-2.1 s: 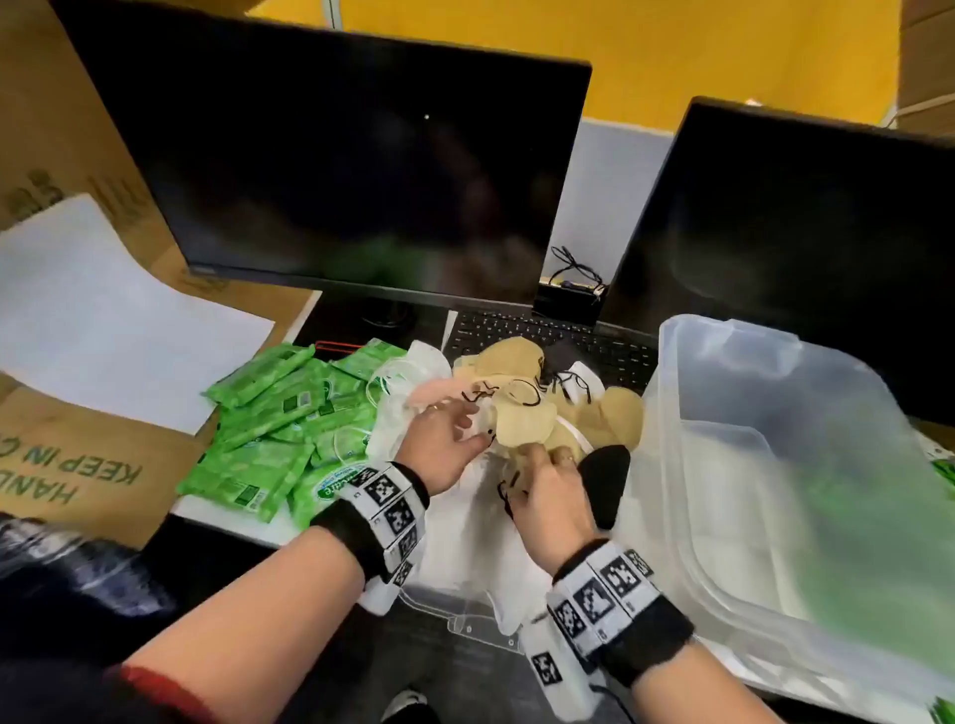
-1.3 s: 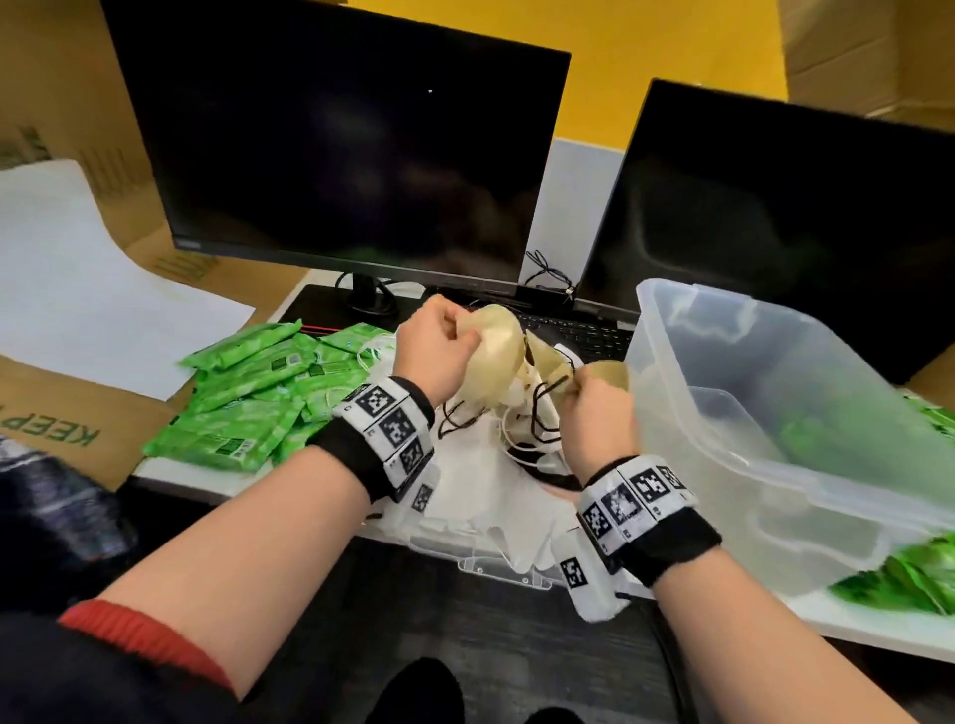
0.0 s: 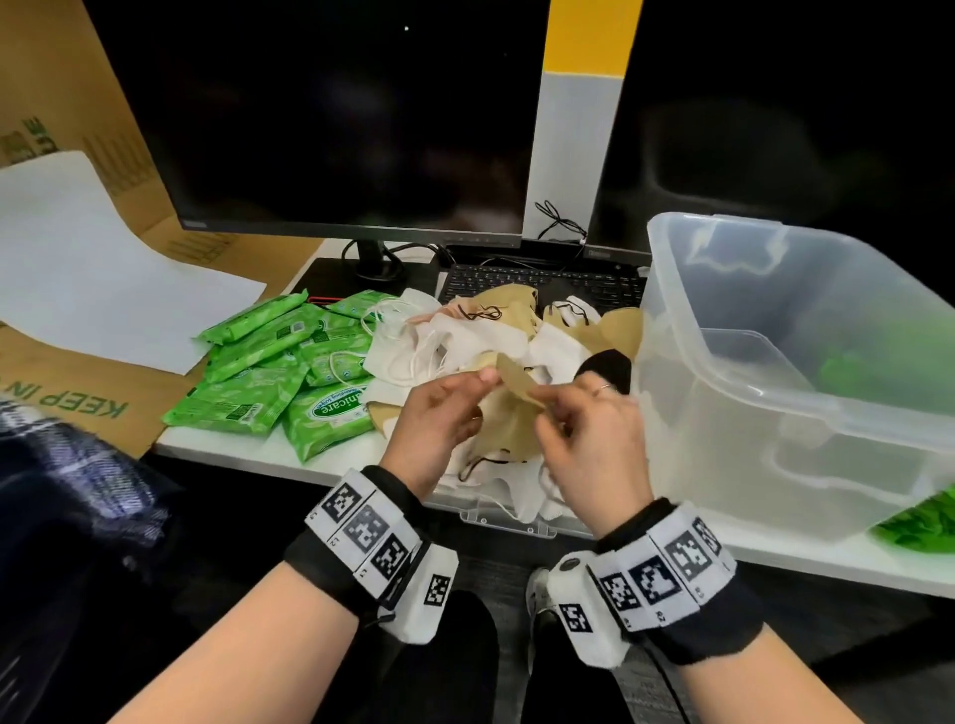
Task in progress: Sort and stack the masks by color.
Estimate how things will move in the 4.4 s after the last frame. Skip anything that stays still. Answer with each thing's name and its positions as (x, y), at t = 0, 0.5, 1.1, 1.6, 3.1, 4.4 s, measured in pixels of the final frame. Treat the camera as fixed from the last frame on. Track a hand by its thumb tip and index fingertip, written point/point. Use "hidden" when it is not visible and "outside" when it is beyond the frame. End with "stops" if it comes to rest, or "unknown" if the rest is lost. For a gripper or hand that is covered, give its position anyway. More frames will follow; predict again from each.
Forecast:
tan face mask: (507, 411) (517, 446) (510, 419) (490, 389) (399, 312) (414, 320)
pink face mask: hidden hidden hidden hidden (574, 438) (468, 405)
left hand: (505, 374)/(515, 378) (506, 439)/(517, 411) (495, 404)/(493, 352) (473, 337)/(486, 333) (402, 335)/(420, 310) (467, 363)/(464, 341)
right hand: (531, 408)/(519, 394) (511, 415)/(525, 406) (512, 394)/(525, 371) (502, 359)/(484, 390) (529, 414)/(539, 366) (478, 355)/(453, 308)

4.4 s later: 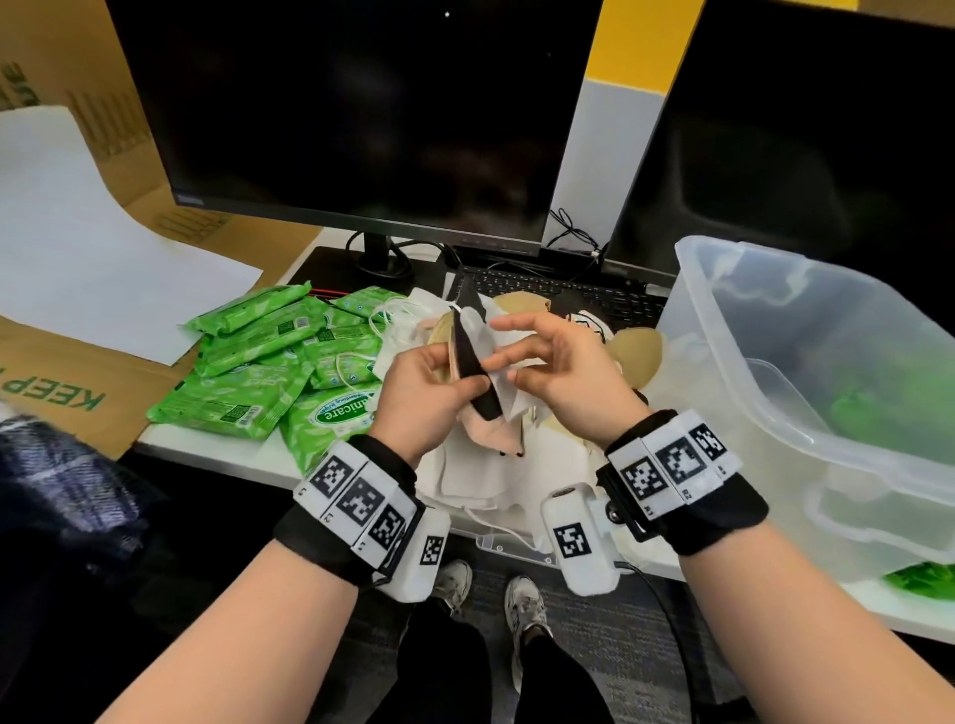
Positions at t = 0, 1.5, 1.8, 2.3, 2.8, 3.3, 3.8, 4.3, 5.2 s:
tan face mask: (442, 331) hidden hidden hidden (442, 378) (440, 376) (471, 356) (466, 368) (458, 389)
black face mask with white lining: (475, 358) (499, 351) (496, 364) (483, 380) (495, 406) (495, 395) (518, 408) (515, 417) (514, 420)
pink face mask: (494, 425) (482, 423) (478, 435) (442, 450) (455, 469) (474, 466) (476, 483) (470, 489) (480, 487)
left hand: (495, 381)/(494, 357) (488, 374)/(477, 331) (483, 389)/(473, 295) (470, 375)/(489, 341) (487, 389)/(500, 352) (480, 389)/(485, 352) (496, 401)/(506, 361) (504, 410)/(513, 382) (501, 408)/(501, 370)
right hand: (507, 374)/(488, 323) (548, 359)/(535, 351) (553, 377)/(534, 314) (561, 373)/(544, 359) (505, 377)/(534, 370) (531, 393)/(498, 385) (526, 366)/(542, 337) (524, 379)/(538, 376) (519, 383)/(523, 378)

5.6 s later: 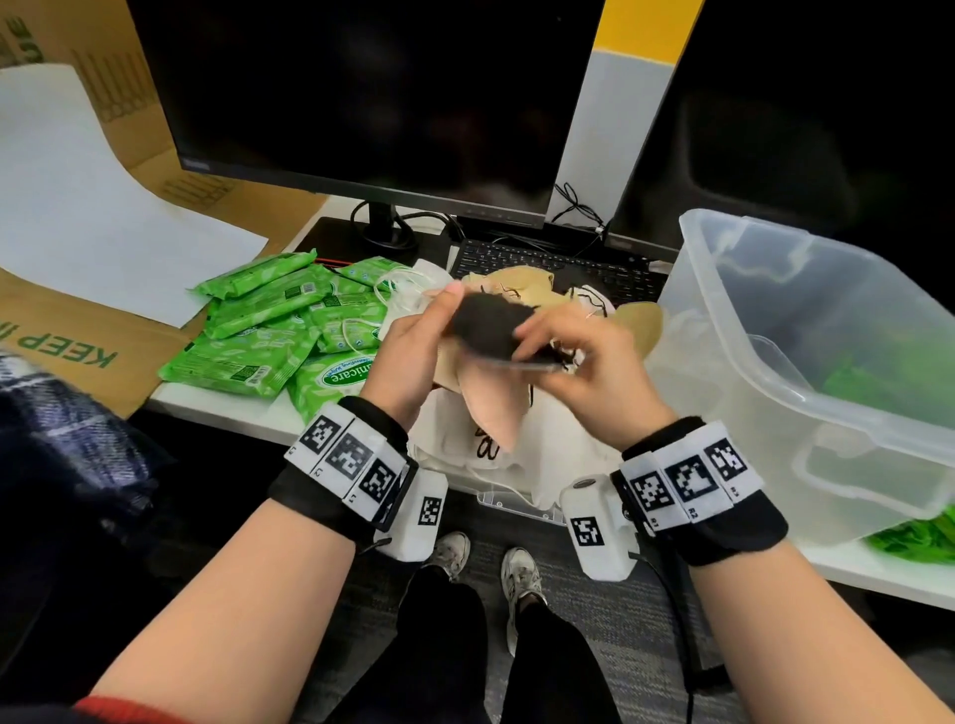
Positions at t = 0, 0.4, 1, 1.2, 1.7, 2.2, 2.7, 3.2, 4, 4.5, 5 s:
tan face mask: (449, 363) (464, 354) (486, 341) (483, 344) (492, 359) (491, 320) (524, 300) (576, 257) (423, 244) (427, 247) (462, 273)
black face mask with white lining: (500, 330) (507, 384) (523, 398) (518, 399) (603, 275) (468, 334) (473, 322) (471, 270) (408, 253) hidden hidden
pink face mask: (494, 400) (483, 450) hidden hidden hidden (519, 369) (523, 365) (530, 310) (445, 311) (457, 309) (476, 354)
white face mask: (448, 433) (448, 433) (448, 433) (448, 433) (448, 433) (448, 433) (448, 433) (448, 433) (482, 415) (539, 347) (520, 325)
white face mask: hidden hidden hidden hidden hidden hidden hidden hidden hidden (480, 395) (499, 399)
left hand: (466, 289)/(494, 310) (499, 362)/(517, 320) (510, 379)/(522, 305) (508, 381)/(520, 315) (462, 299)/(504, 313) (478, 362)/(512, 326) (500, 352)/(523, 305) (475, 282)/(438, 247) (418, 309)/(435, 271) (431, 312)/(443, 271) (516, 302)/(505, 291)
right hand: (524, 369)/(511, 351) (518, 335)/(508, 308) (524, 346)/(526, 328) (508, 368)/(516, 332) (615, 269)/(649, 277) (543, 332)/(543, 272) (526, 328)/(554, 324) (556, 309)/(559, 275) (508, 422)/(538, 393) (546, 297)/(573, 312) (499, 308)/(495, 303)

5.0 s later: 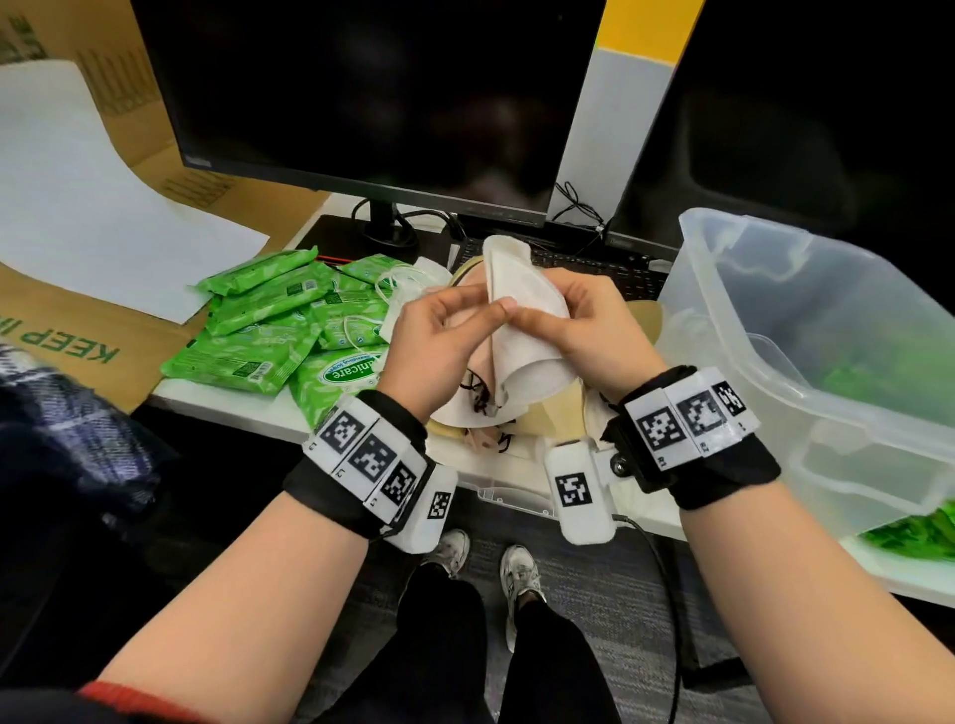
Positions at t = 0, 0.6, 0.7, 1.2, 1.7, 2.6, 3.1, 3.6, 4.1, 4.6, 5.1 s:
pink face mask: (477, 351) (457, 376) (451, 377) (453, 372) (445, 370) (431, 366) (431, 367) (430, 369) (440, 379) (449, 389) (457, 397)
white face mask: (522, 321) (590, 271) (557, 267) (488, 329) (488, 310) (513, 320) (506, 367) (508, 390) (512, 408) (508, 392) (523, 361)
white face mask: (500, 396) (483, 309) (478, 314) (505, 388) (493, 384) (470, 376) (490, 293) (485, 305) (474, 316) (476, 306) (477, 297)
left hand: (517, 299)/(506, 289) (448, 316)/(474, 278) (450, 322)/(482, 295) (464, 329)/(483, 327) (478, 334)/(504, 309) (458, 287)/(475, 319) (505, 365)/(509, 331) (453, 279)/(496, 329) (510, 365)/(514, 366) (500, 374)/(504, 277) (473, 351)/(486, 315)
right hand: (500, 305)/(497, 300) (618, 255)/(605, 232) (580, 257)/(570, 233) (471, 370)/(461, 318) (470, 367)/(484, 321) (536, 311)/(561, 257) (502, 342)/(501, 312) (505, 359)/(524, 346) (492, 372)/(517, 320) (486, 366)/(502, 318) (529, 336)/(557, 332)

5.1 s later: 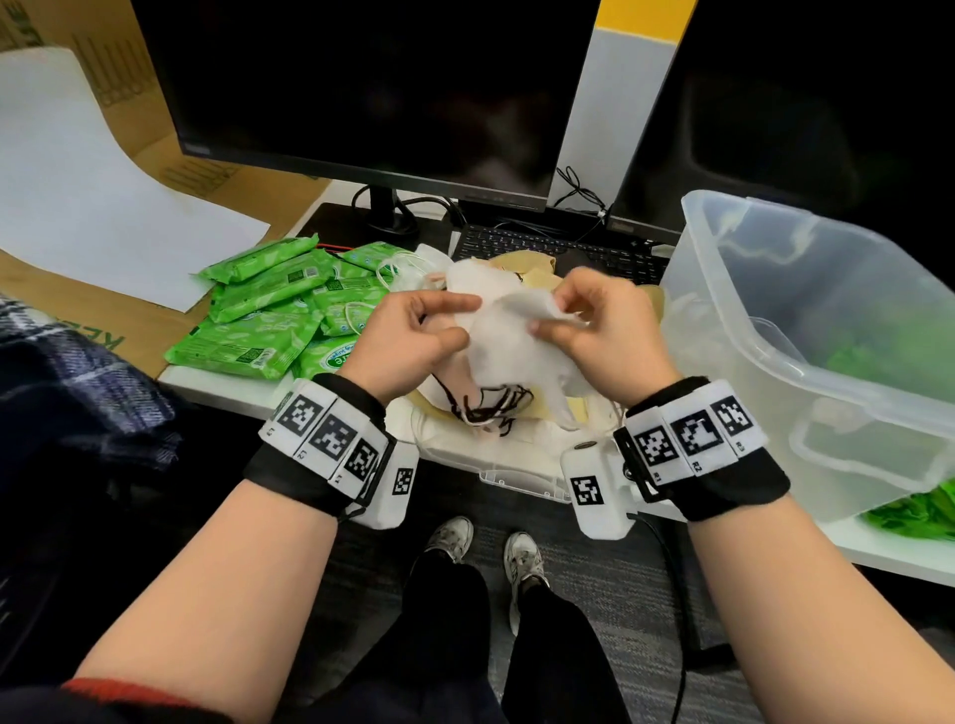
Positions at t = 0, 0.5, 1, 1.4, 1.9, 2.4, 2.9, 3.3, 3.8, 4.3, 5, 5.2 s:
tan face mask: hidden hidden hidden hidden hidden hidden hidden hidden hidden (505, 287) (543, 224) (550, 225)
pink face mask: (458, 381) (468, 373) (452, 367) (440, 363) (465, 388) (452, 407) (454, 408) (458, 340) (473, 282) (501, 299) (478, 238) hidden
white face mask: (522, 340) (501, 321) (514, 343) (504, 340) (498, 310) (520, 371) (532, 381) (545, 309) (489, 350) (505, 370) (523, 291) (513, 293)
left hand: (474, 334)/(487, 299) (534, 329)/(505, 299) (487, 341)/(499, 316) (468, 305)/(466, 303) (482, 327)/(483, 323) (514, 355)/(506, 348) (497, 379)/(504, 359) (447, 324)/(438, 302) (468, 325)/(484, 305) (490, 343)/(508, 324) (474, 287)/(432, 222) (489, 264)/(411, 221)
right hand: (529, 319)/(557, 313) (540, 292)/(521, 268) (519, 316)/(532, 304) (527, 327)/(559, 335) (515, 357)/(479, 341) (499, 329)/(507, 317) (499, 336)/(508, 312) (574, 259)/(587, 262) (515, 307)/(490, 294) (517, 326)/(544, 319) (525, 293)/(523, 270) (503, 295)/(504, 265)

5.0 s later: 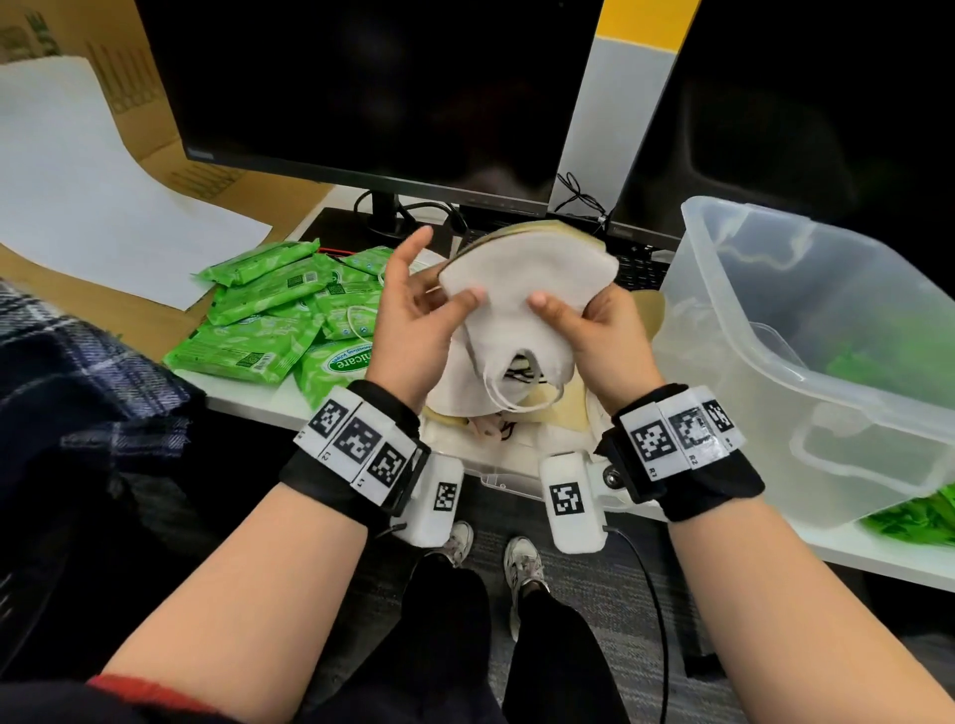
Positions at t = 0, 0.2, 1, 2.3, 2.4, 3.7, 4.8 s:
tan face mask: (545, 230) (552, 230) (310, 230) (431, 255) (423, 265) hidden hidden
white face mask: (525, 296) (515, 297) (356, 262) (443, 262) (439, 262) (388, 265) (384, 278)
white face mask: (460, 391) (460, 391) (441, 383) (487, 274) (477, 258) (559, 296) (534, 297)
tan face mask: hidden hidden (408, 389) (469, 232) (476, 218) (425, 242) (431, 255)
pink face mask: (489, 427) (489, 427) hidden (502, 349) (474, 326) (457, 305) (447, 322)
left hand: (476, 291)/(435, 228) (491, 268)/(414, 226) (353, 287)/(370, 240) (492, 285)/(499, 281) (476, 274)/(492, 290) (423, 313)/(434, 269) (421, 323)/(434, 287)
right hand: (527, 298)/(525, 275) (505, 299)/(506, 270) (447, 430)/(460, 367) (492, 270)/(490, 288) (480, 277)/(464, 294) (571, 291)/(558, 258) (525, 282)/(546, 290)

